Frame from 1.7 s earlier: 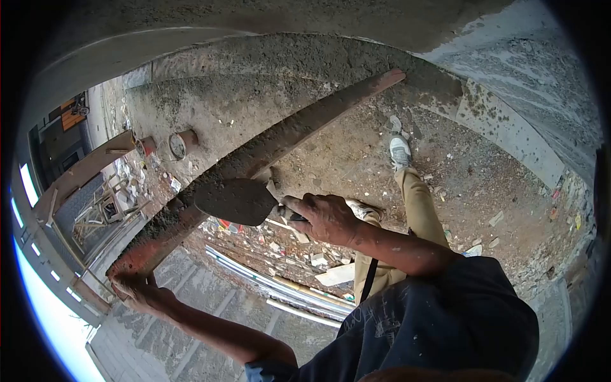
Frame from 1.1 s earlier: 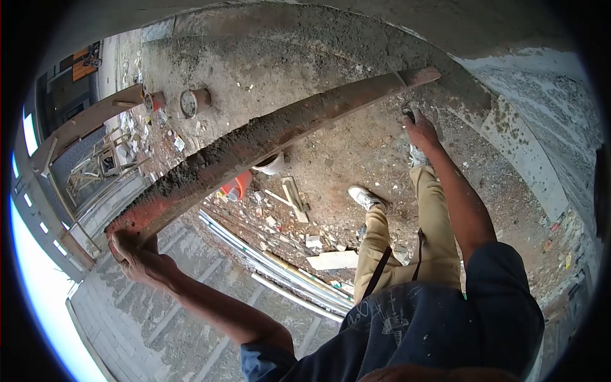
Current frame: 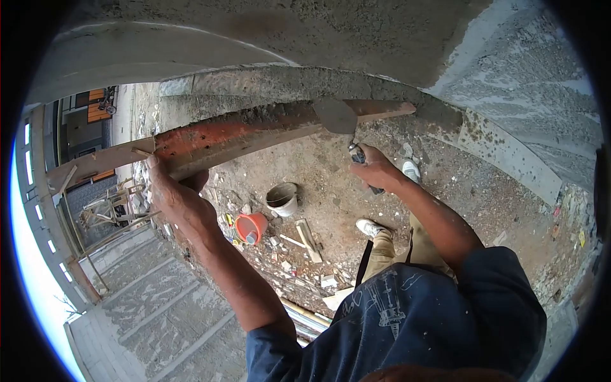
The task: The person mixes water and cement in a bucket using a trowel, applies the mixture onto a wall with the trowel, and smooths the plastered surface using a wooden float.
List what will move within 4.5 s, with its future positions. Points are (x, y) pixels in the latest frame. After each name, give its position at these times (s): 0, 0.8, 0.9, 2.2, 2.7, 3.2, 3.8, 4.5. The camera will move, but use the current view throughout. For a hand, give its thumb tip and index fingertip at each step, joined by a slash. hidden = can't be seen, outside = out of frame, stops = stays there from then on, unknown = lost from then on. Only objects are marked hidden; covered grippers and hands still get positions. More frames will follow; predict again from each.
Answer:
long reddish screed bar: (277, 122) (265, 126) (290, 126) (308, 145) (328, 165) (312, 142) (311, 138) (292, 157)
steel trowel with black handle: (342, 124) (317, 111) (241, 155) (365, 132) (410, 119) (405, 108) (389, 124) (226, 192)
left hand: (150, 156)/(166, 144) (144, 150)/(170, 136) (140, 157)/(168, 139) (169, 196)/(169, 193) (174, 232)/(173, 225) (163, 196)/(150, 182) (165, 199)/(159, 173) (170, 228)/(163, 182)
right hand: (352, 167)/(355, 162) (332, 181)/(333, 162) (292, 219)/(291, 185) (375, 163)/(383, 155) (407, 127)/(414, 127) (411, 135)/(417, 125) (401, 154)/(402, 144) (296, 220)/(286, 194)

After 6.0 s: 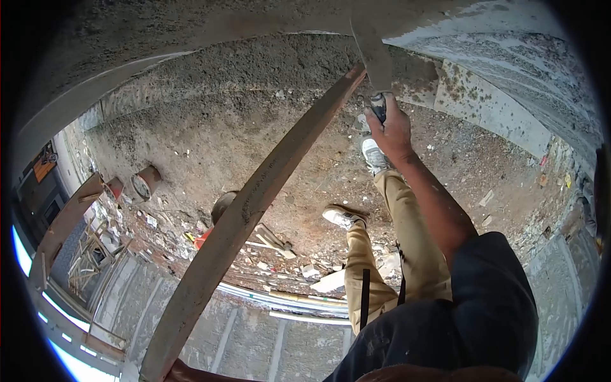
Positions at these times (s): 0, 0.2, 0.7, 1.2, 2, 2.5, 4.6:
long reddish screed bar: (260, 191) (223, 228) outside hidden hidden hidden (516, 128)
steel trowel with black handle: (375, 69) (341, 105) (475, 252) (436, 271) (483, 273) hidden (557, 200)
left hand: outside/(133, 366) outside/(123, 376) outside unknown
right hand: (366, 112)/(379, 96) (343, 153)/(355, 136) (451, 272)/(453, 264) (423, 279)/(421, 276) (467, 278)/(465, 279) (497, 227)/(492, 218) (532, 210)/(541, 200)

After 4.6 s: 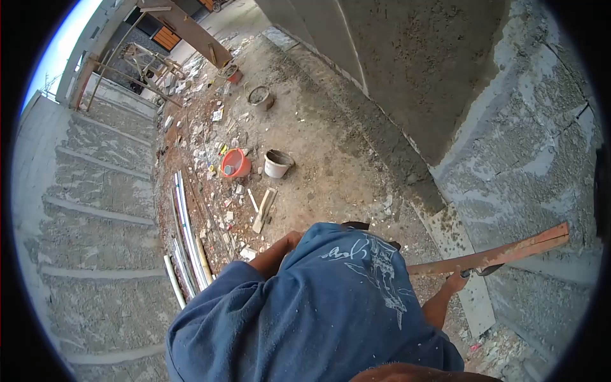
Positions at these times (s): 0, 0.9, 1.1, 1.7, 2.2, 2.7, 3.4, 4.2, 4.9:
steel trowel with black handle: (480, 272) hidden hidden (273, 113) (250, 139) (245, 144) (245, 144) (245, 144) (260, 138)
white cement-stained bucket: (278, 163) (278, 163) (278, 163) (278, 163) (278, 163) (277, 164) (269, 170) stops
small white and orange can: (229, 170) (229, 170) (229, 170) (229, 170) (229, 170) (228, 171) (229, 159) (247, 156) hidden
left hand: (305, 247)/(310, 237) (267, 188)/(269, 196) (264, 187)/(267, 195) (240, 168)/(248, 176) (250, 160)/(253, 173) (279, 160)/(276, 172) (269, 168)/(274, 171) (267, 171)/(269, 173) (266, 169)/(267, 171)
right hand: (458, 265)/(466, 272) (367, 232)/(372, 240) (371, 190)/(381, 195) (277, 112)/(285, 111) (252, 132)/(254, 130) (236, 168)/(230, 171) (237, 157)/(236, 157) (255, 159)/(259, 155) (255, 136)/(254, 138)

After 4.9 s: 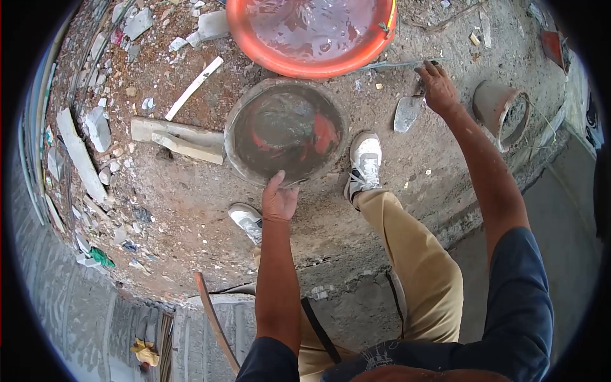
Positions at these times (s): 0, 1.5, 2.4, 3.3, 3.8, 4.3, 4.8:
steel trowel with black handle: (411, 105) (343, 39) (398, 46) (313, 297) (301, 275) (312, 281) (303, 274)
white cement-stained bucket: (285, 132) (268, 184) (290, 217) (392, 286) (348, 244) (357, 237) (351, 246)
left hand: (279, 175)/(279, 161) (276, 241)/(268, 221) (292, 295)/(285, 262) (373, 320)/(377, 314) (347, 261)/(347, 252) (379, 261)/(378, 247) (377, 269)/(372, 253)
right hand: (426, 82)/(420, 70) (346, 49)/(355, 38) (431, 120)/(439, 102) (305, 309)/(304, 307) (291, 280)/(292, 279) (304, 282)/(302, 281) (293, 277)/(290, 271)

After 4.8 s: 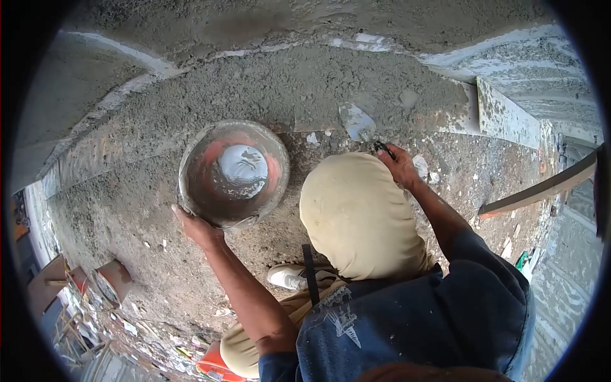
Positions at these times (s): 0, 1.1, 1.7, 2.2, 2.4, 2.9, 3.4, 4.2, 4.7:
steel trowel with black handle: (362, 128) (276, 130) (341, 129) (312, 118) (292, 97) (282, 82) (248, 107) (269, 103) (279, 120)
white cement-stained bucket: (234, 174) (251, 161) (236, 176) (227, 186) (229, 182) (237, 169) (237, 167) (232, 185) (233, 179)
left hand: (172, 206)/(190, 198) (188, 189)/(202, 175) unknown
right hand: (377, 150)/(378, 150) (322, 138)/(319, 116) (368, 133)/(367, 121) (337, 110)/(337, 99) (309, 93)/(314, 84) (296, 84)/(303, 74) (287, 112)/(285, 93) (288, 97)/(297, 107) (308, 117)/(310, 110)

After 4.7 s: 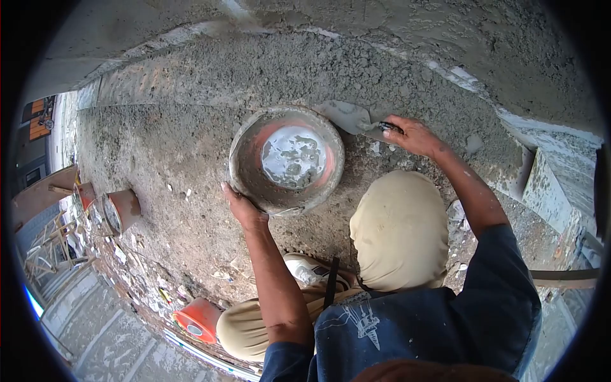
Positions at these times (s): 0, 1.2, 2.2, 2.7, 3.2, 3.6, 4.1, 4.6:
steel trowel with black handle: (354, 119) (323, 127) (332, 68) (322, 107) (356, 98) (346, 91) (386, 89) (381, 69)
white cement-stained bucket: (286, 159) (297, 147) (302, 142) stops
left hand: (223, 182)/(240, 170) (225, 160)/(246, 152) (235, 163)/(252, 154) (234, 162)/(252, 151) stops
right hand: (385, 129)/(387, 121) (373, 138)/(374, 117) (349, 80)/(358, 73) (373, 130)/(372, 108) (384, 115)/(387, 114) (366, 96)/(366, 107) (402, 96)/(407, 84) (407, 87)/(414, 74)

